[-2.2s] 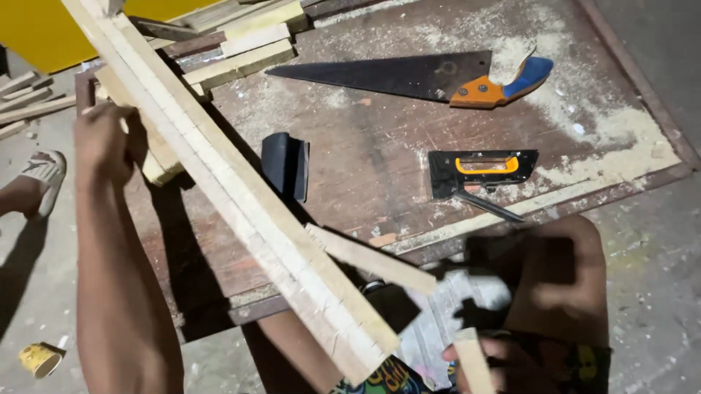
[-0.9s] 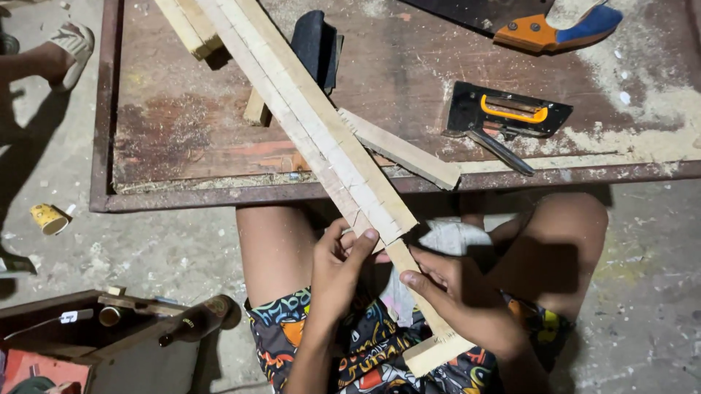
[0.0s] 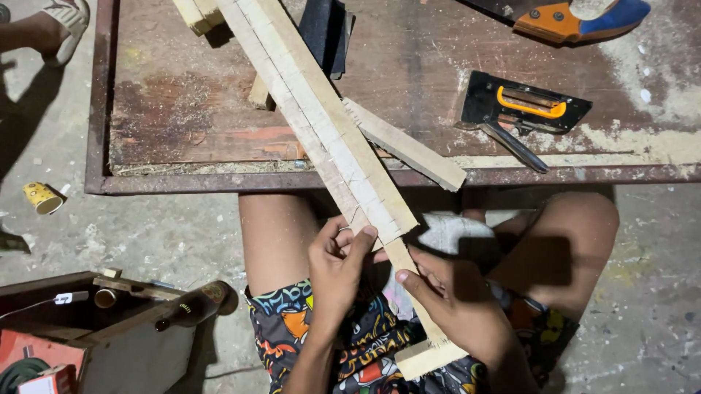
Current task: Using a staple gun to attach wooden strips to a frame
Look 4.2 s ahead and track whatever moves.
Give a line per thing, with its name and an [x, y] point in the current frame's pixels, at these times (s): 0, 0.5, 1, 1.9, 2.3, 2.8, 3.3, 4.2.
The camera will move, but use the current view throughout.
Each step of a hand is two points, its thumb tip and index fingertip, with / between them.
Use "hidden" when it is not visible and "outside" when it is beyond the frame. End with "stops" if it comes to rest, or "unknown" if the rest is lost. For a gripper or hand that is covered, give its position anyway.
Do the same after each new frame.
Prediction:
long stapled wooden frame: [285, 63] [285, 67] [283, 62] [289, 68] [285, 71] [289, 72] [290, 72] [283, 83]
black and orange staple gun: [522, 107] [522, 107] [522, 107] [522, 107] [522, 107] [503, 103] [501, 102] [447, 238]
left hand: [371, 229]/[370, 220] [367, 230]/[367, 223] [369, 232]/[361, 232] [393, 257]/[396, 257] [393, 260]/[396, 257] [397, 253]/[394, 258] [396, 253]/[390, 262] [387, 255]/[391, 258]
right hand: [399, 272]/[386, 257] [396, 272]/[376, 263] [399, 266]/[378, 255] [406, 264]/[405, 245] [462, 188]/[451, 171] [509, 132]/[535, 102] [492, 142]/[514, 114] [460, 251]/[460, 247]

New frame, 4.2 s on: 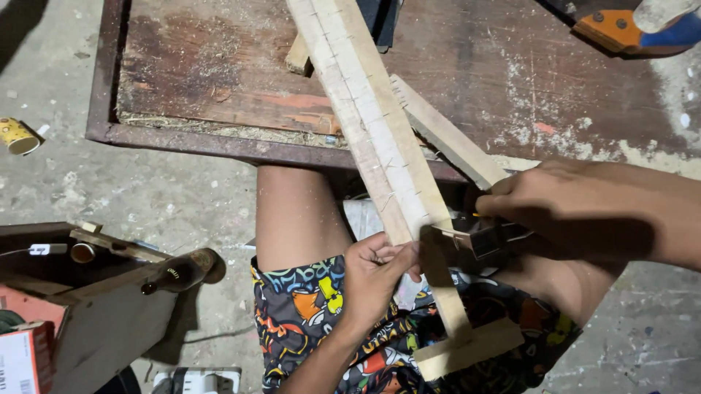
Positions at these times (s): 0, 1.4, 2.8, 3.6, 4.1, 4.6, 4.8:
black and orange staple gun: [487, 238] [470, 233] [473, 229] [456, 237] [457, 235] [468, 231] [478, 218]
left hand: [417, 246]/[420, 250] [417, 248]/[419, 244] [414, 260]/[412, 240] [407, 248]/[411, 229] stops
right hand: [499, 252]/[499, 248] [491, 246]/[500, 223] [508, 225]/[542, 214] [480, 272]/[508, 245] [513, 182]/[471, 210] [510, 215]/[507, 220] [513, 233]/[512, 222]

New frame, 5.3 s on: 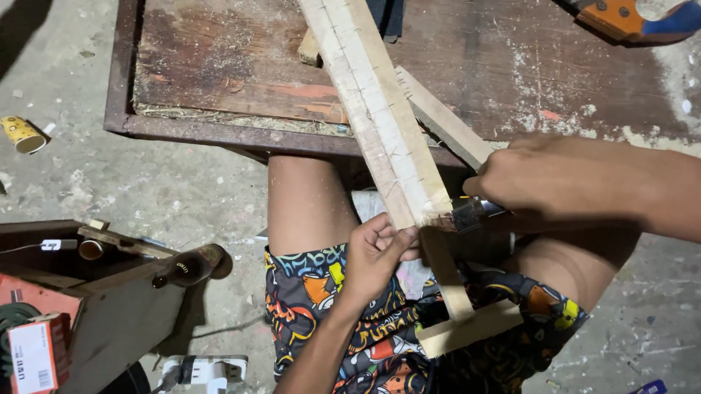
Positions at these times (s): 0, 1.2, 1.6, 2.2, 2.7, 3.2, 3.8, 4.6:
black and orange staple gun: [469, 212] [492, 207] [476, 216] [471, 216] [465, 216] [465, 216] [468, 217] [497, 226]
left hand: [413, 233]/[417, 220] [424, 252]/[416, 217] [430, 253]/[416, 216] [427, 249]/[412, 203] [425, 246]/[410, 197] [428, 246]/[412, 196] [429, 248]/[413, 198] [401, 219]/[401, 208]
right hand: [521, 193]/[513, 206] [529, 219]/[522, 206] [528, 204]/[537, 211] [519, 197]/[519, 208] [487, 198]/[489, 200] [495, 209]/[509, 208] [525, 196]/[515, 201] [536, 277]/[526, 262]

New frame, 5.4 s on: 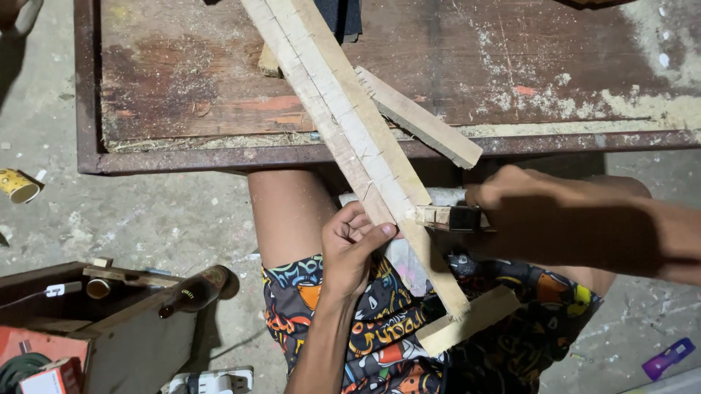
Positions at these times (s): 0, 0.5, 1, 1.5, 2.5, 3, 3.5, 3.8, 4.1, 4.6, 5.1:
black and orange staple gun: [460, 218] [454, 215] [466, 217] [490, 224] [435, 220] [433, 216] [457, 183] [453, 217] [442, 220] [476, 176] [537, 172]
left hand: [393, 230]/[385, 211] [389, 227]/[383, 211] [391, 227]/[385, 211] [370, 215]/[382, 211] [370, 219]/[383, 209] [370, 215]/[374, 222] [374, 215]/[379, 214] [372, 213]/[377, 219] [372, 214]/[379, 215] [398, 233]/[396, 207] [416, 234]/[405, 206]
right hand: [485, 235]/[507, 249] [486, 242]/[503, 238] [485, 235]/[485, 234] [507, 243]/[517, 242] [474, 196]/[465, 193] [447, 216]/[471, 193] [480, 195]/[486, 171] [489, 180]/[459, 178] [453, 170]/[459, 172] [509, 190]/[484, 137] [566, 192]/[568, 169]

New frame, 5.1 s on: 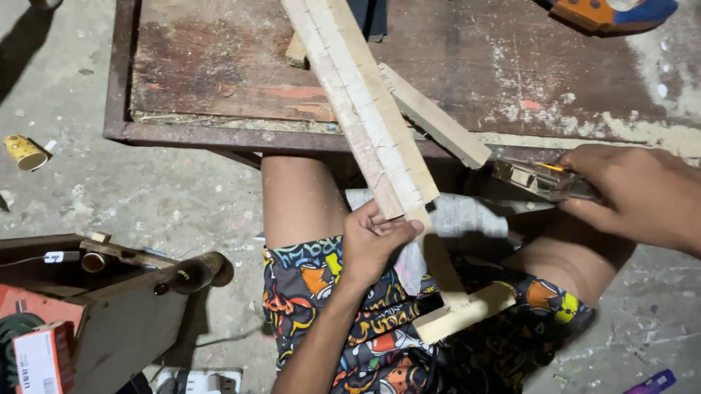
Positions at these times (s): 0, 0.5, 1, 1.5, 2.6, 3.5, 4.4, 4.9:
long stapled wooden frame: [329, 35] [329, 16] [329, 16] outside outside [339, 4] [347, 11] [344, 20]
T-shaped wooden piece: [447, 280] [446, 276] [446, 276] [459, 293] [414, 253] [421, 242] [419, 248] [425, 251]
black and orange staple gun: [539, 181] [611, 122] [621, 155] [610, 78] [643, 84] [643, 84] [595, 95] [647, 118]
left hand: [420, 228]/[412, 202] [349, 195]/[344, 172] outside/[284, 12] outside outside outside [386, 168]/[401, 189] [386, 159]/[403, 168]
right hand: [565, 203]/[568, 181] [603, 145]/[638, 144] [610, 183]/[629, 156] [552, 112]/[595, 87] [418, 99]/[362, 71] [527, 143]/[510, 121] [592, 132]/[625, 99] outside/[667, 90]

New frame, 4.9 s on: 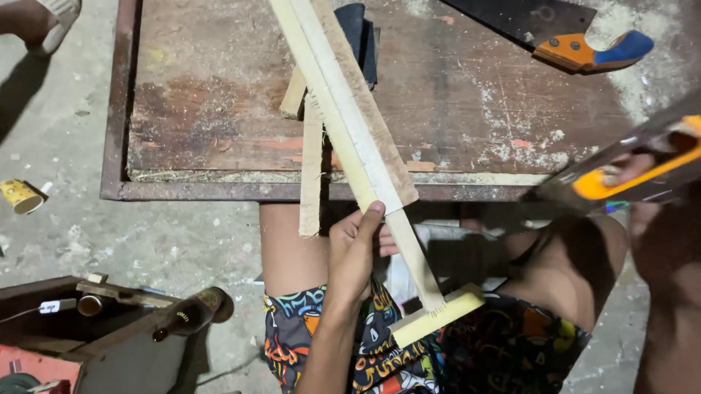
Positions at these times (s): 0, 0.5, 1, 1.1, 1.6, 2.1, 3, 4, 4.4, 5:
T-shaped wooden piece: [424, 282] [432, 283] [436, 284] [436, 283] [437, 284] [440, 275] [448, 276] stops
black and orange staple gun: [630, 164] [494, 199] [442, 206] [434, 209] [437, 209] [448, 201] [434, 209] [441, 210] stops
right hand: [695, 169]/[647, 135] [494, 228]/[524, 219] [479, 195]/[478, 207] [480, 202]/[482, 212] [447, 208]/[472, 203] [464, 223]/[466, 194] [449, 223]/[464, 194] [469, 214]/[455, 186] [455, 219]/[461, 197] [461, 219]/[449, 187]

